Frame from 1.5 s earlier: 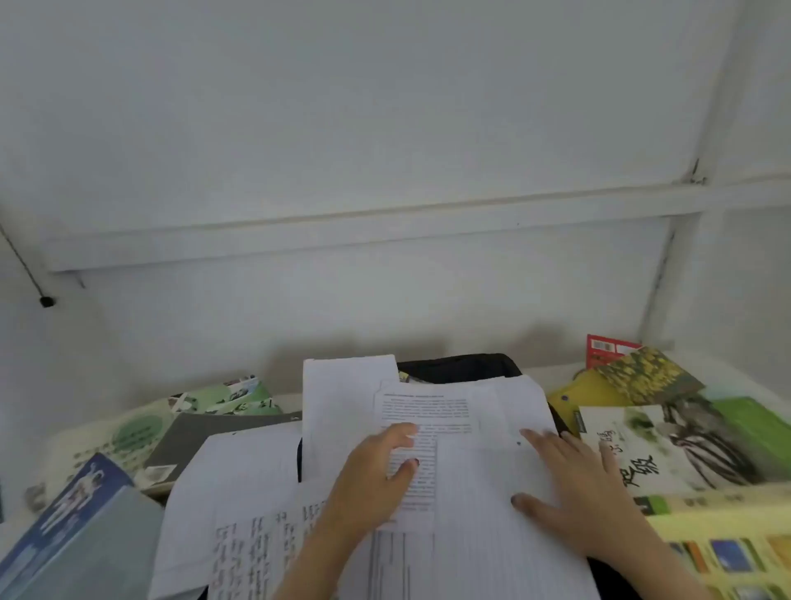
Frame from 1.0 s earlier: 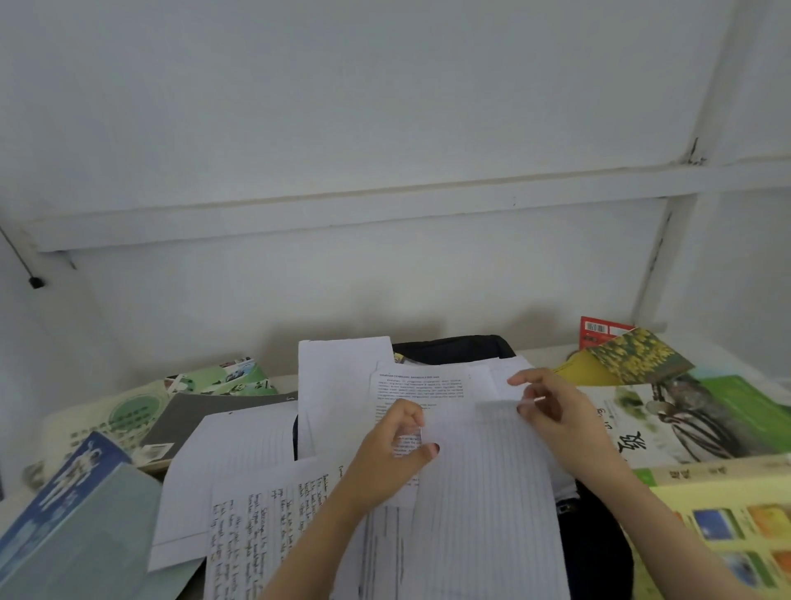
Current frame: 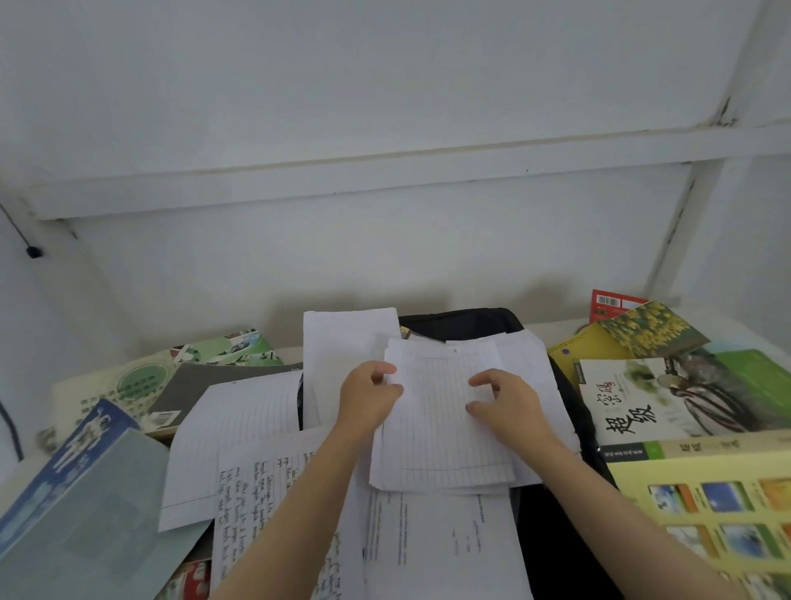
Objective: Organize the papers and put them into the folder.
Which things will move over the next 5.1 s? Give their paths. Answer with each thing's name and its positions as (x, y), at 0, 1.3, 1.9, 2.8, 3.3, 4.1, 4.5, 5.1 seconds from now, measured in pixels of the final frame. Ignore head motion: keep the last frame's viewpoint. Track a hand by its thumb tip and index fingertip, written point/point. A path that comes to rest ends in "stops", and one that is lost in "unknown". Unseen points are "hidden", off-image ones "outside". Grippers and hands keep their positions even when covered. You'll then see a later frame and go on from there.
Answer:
stack of lined papers: (442, 414) (496, 378) (494, 348) (451, 509) (455, 512) (301, 566) (278, 572) (227, 472)
left hand: (396, 385)/(391, 365) (451, 375)/(449, 353) (445, 379)/(464, 358) (402, 511)/(412, 482) (413, 521)/(415, 483) (251, 577)/(266, 550) outside/(247, 576) (159, 502)/(162, 474)
right hand: (471, 397)/(470, 377) (529, 343)/(512, 331) (528, 357)/(506, 341) (478, 506)/(465, 473) (494, 511)/(476, 486) (361, 570)/(335, 540) (336, 567)/(301, 545) (275, 466)/(253, 445)

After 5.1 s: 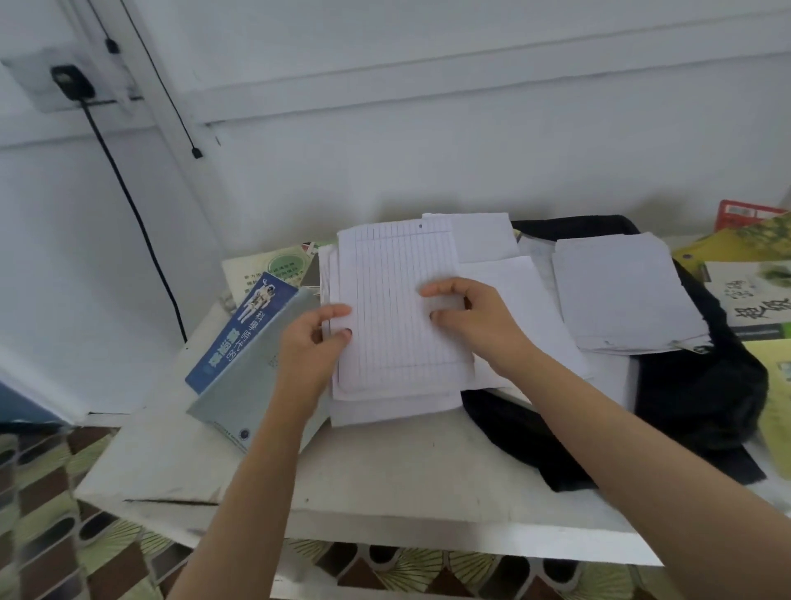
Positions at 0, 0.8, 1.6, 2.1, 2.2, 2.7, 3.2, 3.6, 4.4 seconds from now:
stack of lined papers: (398, 312) (470, 313) (528, 345) (561, 284) (574, 269) (590, 313) (577, 299) (566, 291) (624, 305)
left hand: (347, 330)/(351, 308) (416, 311)/(417, 280) (474, 331)/(491, 302) (486, 304)/(511, 232) (495, 295)/(512, 210) (535, 278)/(533, 209) (515, 306)/(497, 236) (501, 320)/(487, 255) (587, 303)/(572, 275)
right hand: (435, 311)/(420, 292) (510, 288)/(488, 263) (565, 331)/(551, 310) (613, 295)/(623, 225) (629, 286)/(654, 209) (640, 258)/(671, 191) (628, 298)/(695, 231) (612, 314)/(683, 246) (665, 299)/(674, 292)

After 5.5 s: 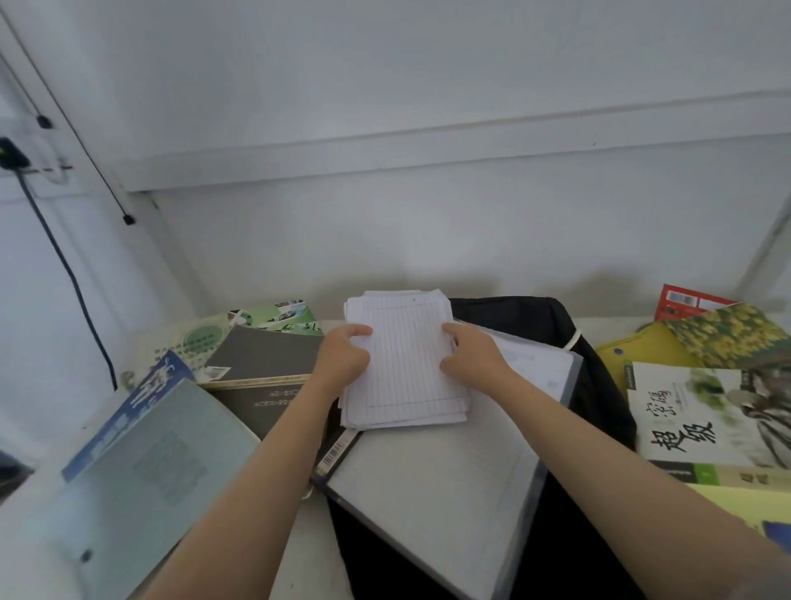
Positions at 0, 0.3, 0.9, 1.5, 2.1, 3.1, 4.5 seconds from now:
stack of lined papers: (403, 359) (410, 370) (442, 342) (453, 345) (452, 340) (542, 367) (589, 317)
left hand: (358, 358)/(370, 329) (369, 356)/(382, 328) (422, 333)/(348, 275) (428, 361)/(377, 310) (421, 370)/(372, 315) (447, 374)/(440, 340) (345, 401)/(380, 376)
right hand: (445, 357)/(446, 320) (443, 361)/(448, 320) (462, 321)/(521, 255) (469, 362)/(531, 297) (480, 375)/(529, 320) (591, 367)/(616, 313) (633, 326)/(669, 290)

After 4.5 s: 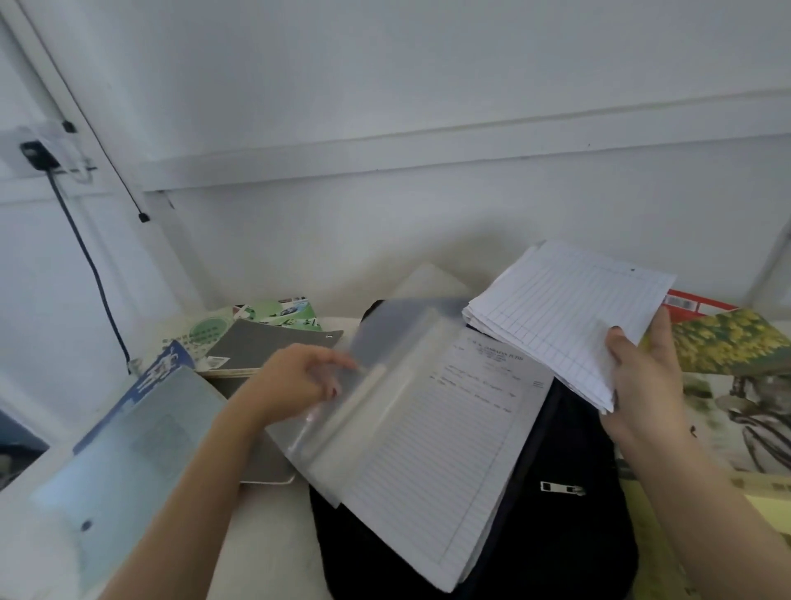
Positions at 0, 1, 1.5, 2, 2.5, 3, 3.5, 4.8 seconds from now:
stack of lined papers: (571, 315) (416, 360) (410, 374) (398, 392) (341, 343) (292, 338) (270, 327) (274, 347)
clear plastic folder: (414, 433) (325, 404) (282, 395) (285, 390) (279, 402) (285, 386) (300, 380) (311, 391)
left hand: (328, 390)/(361, 367) (215, 355)/(232, 336) (286, 390)/(305, 362) (288, 400)/(291, 338) (284, 409)/(272, 330) (280, 423)/(265, 333) (280, 424)/(262, 335) (219, 332)/(222, 324)
right hand: (612, 325)/(651, 289) (447, 355)/(470, 318) (438, 365)/(459, 330) (425, 373)/(433, 334) (369, 341)/(403, 313) (327, 345)/(358, 317) (312, 355)/(342, 320) (335, 364)/(353, 331)

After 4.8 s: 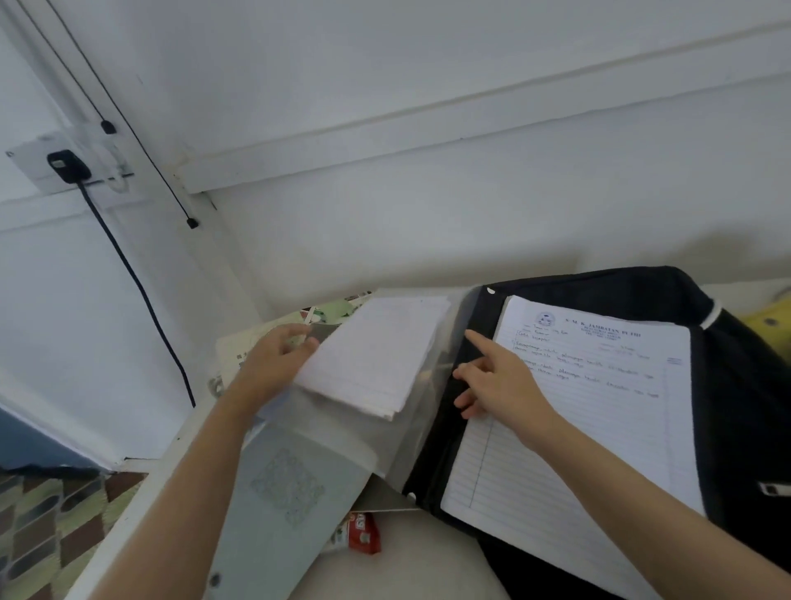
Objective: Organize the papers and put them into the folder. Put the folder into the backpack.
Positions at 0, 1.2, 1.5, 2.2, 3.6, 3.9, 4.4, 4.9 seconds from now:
stack of lined papers: (374, 353) (614, 414) (614, 430) (612, 430) (672, 457) (718, 465) outside hidden
clear plastic folder: (455, 402) (591, 444) (590, 452) (591, 452) (631, 478) (661, 481) outside outside
left hand: (316, 343)/(312, 333) (492, 391)/(507, 381) (506, 395)/(512, 386) (517, 421)/(538, 367) (527, 429)/(557, 366) (543, 425)/(575, 359) (579, 508)/(613, 486) outside
right hand: (459, 366)/(466, 326) (656, 425)/(637, 379) (651, 458)/(648, 407) (655, 468)/(659, 421) (722, 478)/(761, 411) (770, 499)/outside outside unknown

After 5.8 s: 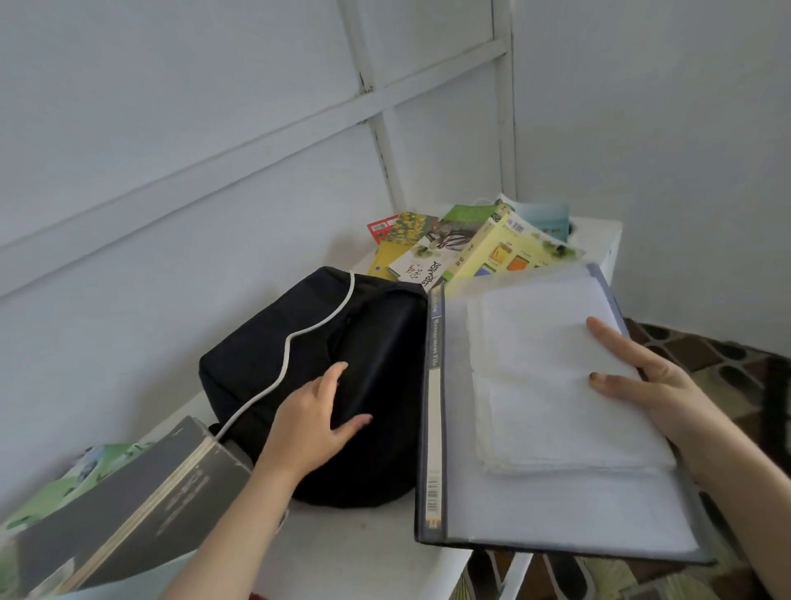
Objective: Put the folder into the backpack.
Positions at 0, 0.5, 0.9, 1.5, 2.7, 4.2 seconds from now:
stack of lined papers: (559, 377) (527, 402) (521, 410) (506, 445) (400, 397) (362, 364)
clear plastic folder: (546, 411) (514, 438) (508, 446) (521, 488) (409, 426) (366, 387)
black backpack: (334, 384) (312, 396) (308, 391) (317, 386) (293, 390) (318, 391)
left hand: (361, 412)/(343, 372) (311, 371)/(334, 335) (367, 405)/(331, 337) (320, 348)/(328, 309) (317, 362)/(326, 318) (317, 356)/(321, 311)
right hand: (593, 382)/(584, 317) (549, 405)/(545, 346) (544, 407)/(538, 351) (527, 416)/(505, 363) (491, 357)/(485, 344) (403, 355)/(411, 331)

